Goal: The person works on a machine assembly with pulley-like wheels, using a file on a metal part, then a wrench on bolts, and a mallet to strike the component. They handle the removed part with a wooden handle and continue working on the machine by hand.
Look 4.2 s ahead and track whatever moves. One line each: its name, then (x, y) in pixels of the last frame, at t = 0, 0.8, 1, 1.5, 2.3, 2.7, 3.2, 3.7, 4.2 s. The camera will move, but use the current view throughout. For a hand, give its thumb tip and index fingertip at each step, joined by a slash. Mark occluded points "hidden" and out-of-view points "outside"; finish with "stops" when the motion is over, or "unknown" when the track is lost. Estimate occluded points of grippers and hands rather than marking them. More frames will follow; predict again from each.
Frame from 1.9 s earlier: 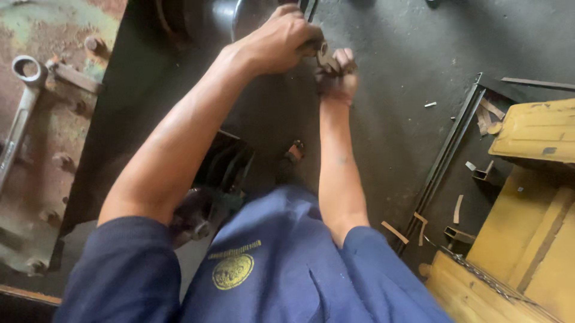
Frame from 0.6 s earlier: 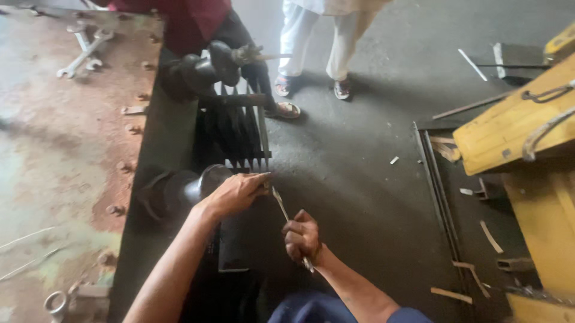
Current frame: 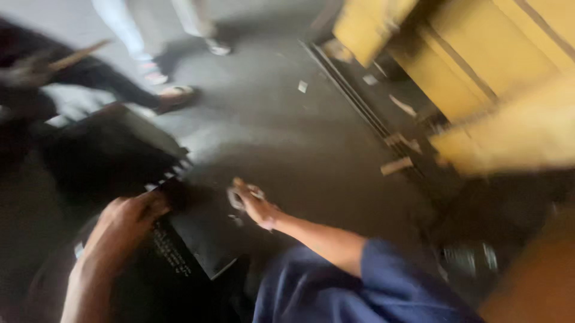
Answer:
steel open-ended wrench: (244, 199) (238, 199) (236, 195) (202, 174) (209, 202) (204, 205) (162, 173) (258, 234) (288, 216)
left hand: (164, 208)/(164, 203) (166, 209)/(161, 203) (160, 209)/(153, 199) (167, 206)/(162, 199) (166, 212)/(159, 204) (165, 215)/(159, 207) (168, 216)/(160, 210) (172, 200)/(167, 199) (170, 206)/(167, 191)
right hand: (241, 185)/(245, 201) (255, 156)/(251, 184) (258, 153)/(250, 175) (217, 144)/(225, 158) (217, 199)/(218, 207) (212, 196)/(215, 208) (134, 152)/(145, 156) (248, 264)/(263, 243) (270, 221)/(291, 224)

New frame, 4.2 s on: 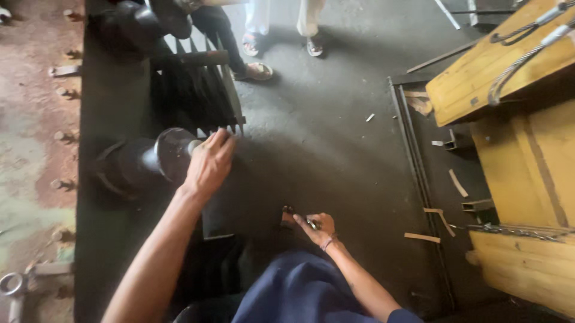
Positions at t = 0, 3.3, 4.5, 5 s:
steel open-ended wrench: (311, 223) (257, 136) (305, 215) (310, 286)
right hand: (293, 218)/(309, 231) (271, 147)/(272, 144) (303, 221)/(314, 224) (306, 293)/(313, 303)

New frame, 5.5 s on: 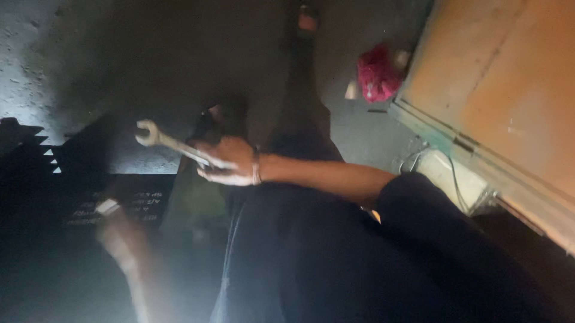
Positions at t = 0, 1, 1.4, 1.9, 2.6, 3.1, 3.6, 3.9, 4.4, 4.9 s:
steel open-ended wrench: (184, 149) (301, 160) (307, 54) (66, 117) outside outside outside outside (35, 174) (111, 147)
left hand: (104, 201)/(117, 190) (303, 158)/(297, 162) (311, 53)/(310, 50) (59, 91)/(45, 105) outside outside outside outside outside outside/(4, 183)
right hand: (205, 174)/(198, 152) outside outside outside outside outside outside outside outside outside

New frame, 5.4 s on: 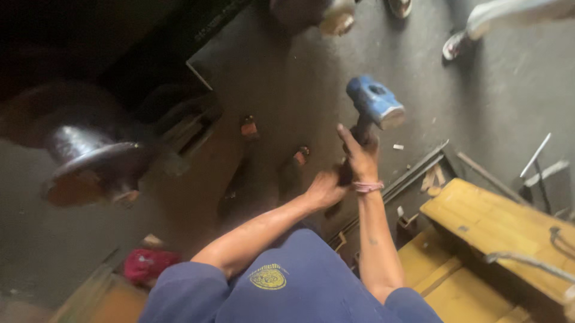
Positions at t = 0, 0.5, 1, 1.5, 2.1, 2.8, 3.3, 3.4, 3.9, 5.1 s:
steel open-ended wrench: (258, 197) (240, 213) (198, 214) (275, 214) (382, 137) (374, 82) (369, 77) (369, 76) (378, 67) (374, 106)
blue-headed sledge hammer: (367, 117) (298, 225) (290, 214) (317, 219) hidden hidden hidden hidden hidden hidden
round metal bushing cap: (338, 20) (338, 20) (338, 20) (338, 20) (338, 20) (338, 20) (338, 20) (338, 20) (338, 20) (311, 32)
left hand: (351, 184)/(345, 173) (260, 196)/(249, 210) (208, 202)/(202, 213) (280, 205)/(281, 214) (387, 126)/(400, 137) (366, 57)/(387, 73) (361, 59)/(384, 72) (361, 59)/(386, 73) (365, 49)/(391, 67) (293, 15)/(298, 14)
right hand: (342, 135)/(347, 144) (298, 235)/(301, 240) (281, 230)/(284, 231) (282, 228)/(283, 220) (388, 165)/(383, 164) (399, 104)/(393, 95) (400, 101)/(392, 94) (401, 100)/(391, 95) (415, 102)/(403, 106) (389, 114)/(384, 133)

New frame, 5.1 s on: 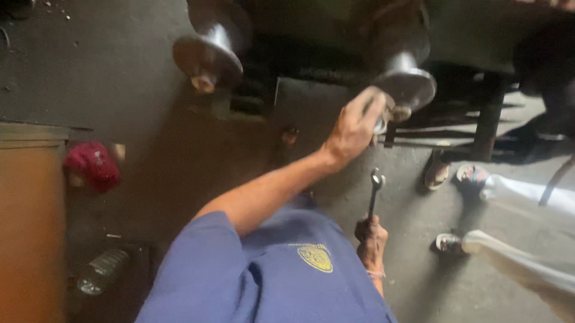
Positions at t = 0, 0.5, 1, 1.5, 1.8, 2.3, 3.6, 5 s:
steel open-ended wrench: (373, 205) (418, 180) (419, 206) (436, 226) (478, 234) (477, 189) (539, 216) (500, 194)
left hand: (380, 104)/(382, 106) outside unknown
right hand: (377, 217)/(363, 229) (415, 194)/(395, 210) (407, 214)/(383, 221) (425, 230)/(401, 231) (465, 237)/(437, 234) (456, 178)/(456, 194) outside (474, 209)/(472, 209)

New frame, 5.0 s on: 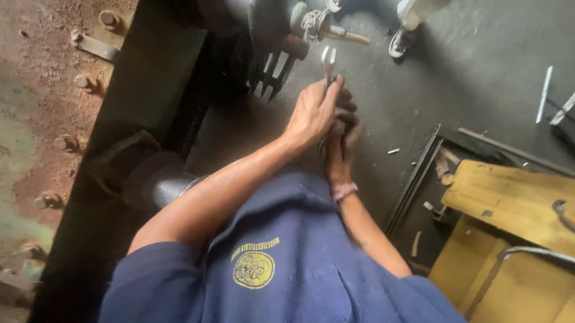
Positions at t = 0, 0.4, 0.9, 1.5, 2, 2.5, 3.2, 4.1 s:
steel open-ended wrench: (329, 85) (318, 65) (322, 61) (334, 61) (332, 66) (332, 64) (345, 63) (336, 75)
left hand: (337, 81)/(343, 96) (331, 57)/(334, 71) (334, 54)/(333, 68) (337, 47)/(341, 63) (336, 51)/(345, 55) (329, 69)/(315, 32) (336, 50)/(321, 33) (331, 52)/(323, 20)
right hand: (332, 125)/(336, 112) (326, 87)/(316, 96) (326, 79)/(316, 82) (333, 67)/(332, 64) (333, 74)/(333, 77) (331, 65)/(335, 68) (336, 59)/(346, 77) (324, 70)/(335, 88)

